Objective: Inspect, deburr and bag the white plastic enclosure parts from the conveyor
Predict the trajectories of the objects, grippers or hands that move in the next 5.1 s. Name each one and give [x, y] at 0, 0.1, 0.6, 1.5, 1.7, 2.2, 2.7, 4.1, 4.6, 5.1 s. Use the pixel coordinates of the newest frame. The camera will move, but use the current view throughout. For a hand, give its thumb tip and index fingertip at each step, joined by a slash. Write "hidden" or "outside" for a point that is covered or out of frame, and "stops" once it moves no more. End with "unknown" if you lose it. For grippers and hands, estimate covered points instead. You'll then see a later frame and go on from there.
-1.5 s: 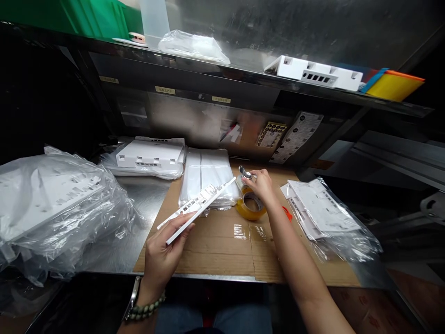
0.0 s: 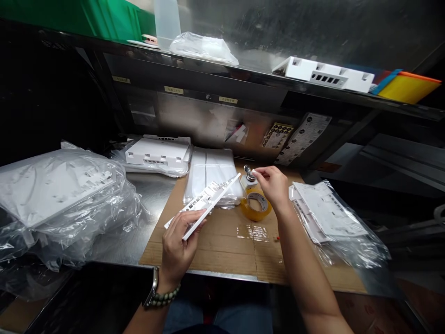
white plastic enclosure cover: [207, 201] [208, 202] [206, 202] [205, 210] [207, 209] [205, 212] [213, 214] [229, 214] [212, 207] [211, 208]
small white wiping pad: [254, 173] [241, 183] [212, 211] [241, 190] [214, 215] [235, 197] [272, 178] [279, 188] [214, 226] [208, 230]
left hand: [201, 223]/[205, 216] [202, 223]/[206, 216] [200, 227]/[207, 219] [198, 234]/[203, 229] [197, 233]/[204, 228] [194, 235]/[199, 232] [195, 229]/[196, 226] [208, 241]/[211, 225] [208, 232]/[220, 218] [208, 234]/[219, 219]
right hand: [253, 173]/[251, 174] [242, 183]/[241, 183] [220, 211]/[216, 211] [242, 193]/[238, 198] [222, 214]/[217, 217] [240, 199]/[235, 202] [275, 179]/[274, 179] [281, 187]/[274, 189] [223, 234]/[219, 228] [213, 239]/[207, 238]

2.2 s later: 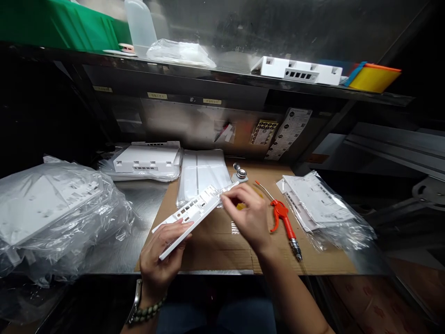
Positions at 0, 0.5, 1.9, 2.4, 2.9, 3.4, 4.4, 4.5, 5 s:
white plastic enclosure cover: [195, 212] [202, 214] [217, 212] [199, 206] [197, 207] [200, 205] [234, 195] [236, 198] [208, 208]
small white wiping pad: [222, 195] [256, 174] [264, 183] [199, 224] [193, 228] [174, 244] [292, 187] [293, 191] [243, 220]
left hand: [185, 237]/[189, 232] [185, 230]/[186, 227] [198, 240]/[197, 224] [197, 232]/[206, 217] [197, 234]/[205, 217] [195, 234]/[203, 219] [155, 241]/[165, 193] [152, 210]/[189, 195] [190, 202]/[199, 190]
right hand: [226, 196]/[222, 200] [259, 174]/[259, 174] [265, 181]/[260, 184] [208, 231]/[203, 225] [198, 237]/[192, 236] [190, 240]/[182, 241] [293, 180]/[285, 190] [295, 184]/[286, 189] [245, 225]/[245, 220]

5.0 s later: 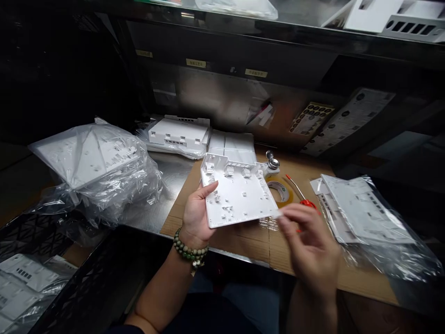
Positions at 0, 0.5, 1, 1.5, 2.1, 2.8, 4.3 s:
white plastic enclosure cover: [236, 193] [235, 192] [213, 189] [208, 193] [214, 219] [233, 215] [225, 214]
small white wiping pad: [277, 214] [210, 235] [283, 212] [279, 211] [288, 178] [246, 179] [271, 191]
left hand: [219, 183]/[228, 173] [218, 183]/[214, 165] [174, 184]/[194, 181] [168, 185]/[183, 172] [176, 206]/[181, 184] [225, 204]/[214, 178] [231, 229]/[220, 186]
right hand: [279, 220]/[280, 214] [221, 237]/[213, 235] [294, 217]/[293, 212] [287, 214]/[285, 209] [296, 181]/[293, 178] [257, 185]/[254, 179] [275, 187]/[276, 190]

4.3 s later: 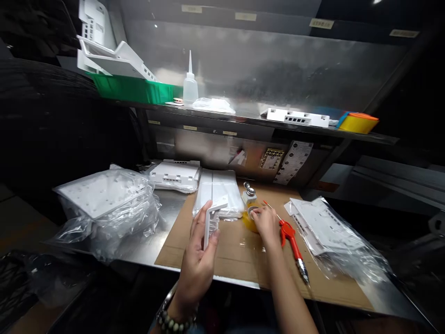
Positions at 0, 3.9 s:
white plastic enclosure cover: [212, 219] [279, 246]
left hand: [216, 229]/[209, 202] [231, 217]/[228, 214]
right hand: [253, 209]/[255, 212] [314, 258]/[302, 252]

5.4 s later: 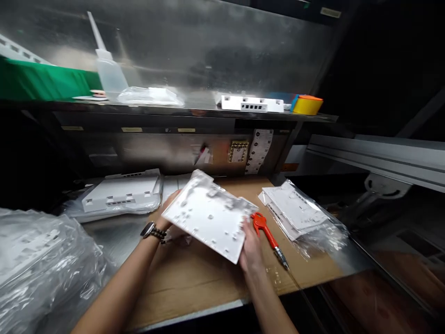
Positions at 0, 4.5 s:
white plastic enclosure cover: [209, 215] [288, 208]
clear plastic bag: [177, 199] [302, 218]
left hand: [194, 199]/[193, 192] [141, 308]/[122, 256]
right hand: [242, 218]/[234, 215] [239, 258]/[235, 245]

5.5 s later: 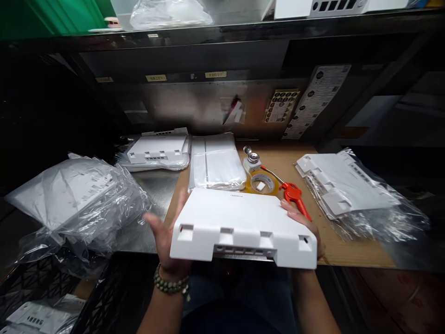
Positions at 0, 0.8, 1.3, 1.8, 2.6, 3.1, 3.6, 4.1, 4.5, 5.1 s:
white plastic enclosure cover: [242, 227] [224, 220] [224, 219] [226, 220] [234, 223] [225, 221] [186, 211] [206, 202] [205, 204] [209, 204]
small white wiping pad: [261, 186] [261, 186] [261, 186] [261, 186] [261, 186] [259, 186] [258, 185] [174, 252] [183, 256] [176, 262]
left hand: [152, 218]/[192, 192] [145, 219]/[189, 205] [175, 208]/[187, 207] [184, 200]/[192, 198] [195, 237]/[202, 230] [157, 200]/[184, 189] [156, 204]/[169, 187] [184, 193]/[201, 179] [186, 195]/[205, 180] [185, 195]/[204, 181]

